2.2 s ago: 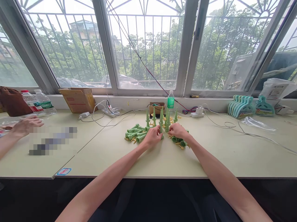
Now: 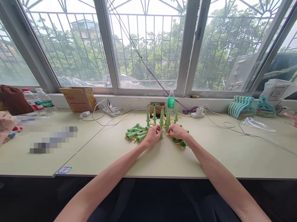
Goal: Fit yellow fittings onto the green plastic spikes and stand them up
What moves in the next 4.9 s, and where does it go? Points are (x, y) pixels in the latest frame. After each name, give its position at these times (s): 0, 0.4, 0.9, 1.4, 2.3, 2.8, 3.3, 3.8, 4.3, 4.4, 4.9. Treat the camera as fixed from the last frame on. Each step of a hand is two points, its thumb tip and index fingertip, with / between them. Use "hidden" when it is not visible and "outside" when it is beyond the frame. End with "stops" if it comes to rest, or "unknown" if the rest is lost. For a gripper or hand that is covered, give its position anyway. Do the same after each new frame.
small yellow fitting: (168, 134) (167, 134) (163, 129) (162, 128) stops
right hand: (168, 136)/(169, 135) (168, 135)/(169, 136) (164, 129)/(166, 131) (163, 129)/(165, 131) (162, 132)/(162, 133) (162, 133)/(164, 136) (162, 134)/(164, 136) (162, 133)/(162, 136) (162, 132)/(162, 135) stops

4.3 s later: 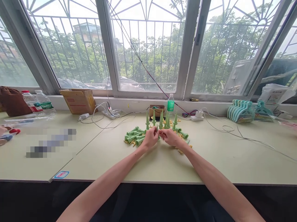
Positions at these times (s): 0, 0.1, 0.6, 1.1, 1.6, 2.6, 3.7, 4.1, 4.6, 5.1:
right hand: (162, 135)/(162, 138) (162, 135)/(163, 138) (162, 134)/(164, 138) (162, 134)/(164, 138) (163, 134)/(164, 138) (163, 132)/(164, 137) stops

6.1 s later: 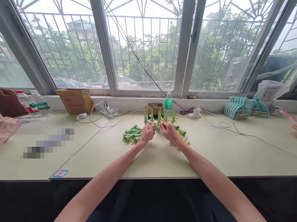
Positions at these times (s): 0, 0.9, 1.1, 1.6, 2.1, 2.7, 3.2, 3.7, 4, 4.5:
green plastic spike: (157, 126) (157, 130) (158, 128) (158, 127) (157, 125) (159, 125) (158, 128) (159, 130) (161, 135) (159, 132)
left hand: (154, 123)/(155, 127) (158, 125)/(156, 123) (152, 121)/(153, 129) (156, 124)/(159, 136) (162, 130)/(157, 131) (159, 129)/(161, 127) (157, 126)/(155, 125) (159, 125)/(157, 128) (160, 128)/(157, 128) (161, 129)/(159, 127)

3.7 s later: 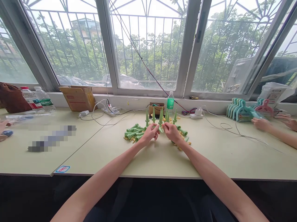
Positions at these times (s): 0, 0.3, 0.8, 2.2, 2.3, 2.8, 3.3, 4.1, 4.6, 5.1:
left hand: (161, 125)/(159, 127) (162, 128)/(159, 127) (163, 128)/(161, 126) (158, 124)/(162, 134) (159, 124)/(161, 132) (163, 129)/(160, 129) (162, 130)/(161, 128) (161, 128)/(160, 125) stops

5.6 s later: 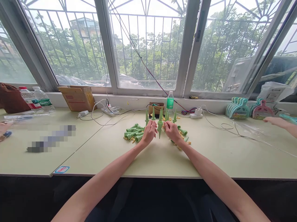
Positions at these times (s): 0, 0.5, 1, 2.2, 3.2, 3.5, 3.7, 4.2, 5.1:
left hand: (156, 121)/(157, 127) (155, 122)/(160, 136) (157, 123)/(160, 133) (162, 127)/(158, 129) (155, 121)/(155, 128) (160, 124)/(158, 135) (160, 124)/(158, 134) (162, 128)/(159, 129) (157, 122)/(159, 135)

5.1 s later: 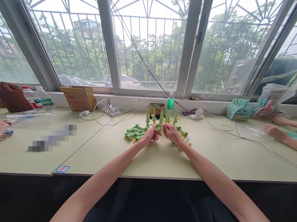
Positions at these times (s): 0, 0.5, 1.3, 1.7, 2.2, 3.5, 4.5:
left hand: (157, 123)/(160, 136) (159, 124)/(161, 134) (163, 130)/(160, 131) (163, 127)/(159, 126) (160, 123)/(161, 132) (162, 128)/(158, 126) (161, 126)/(160, 127)

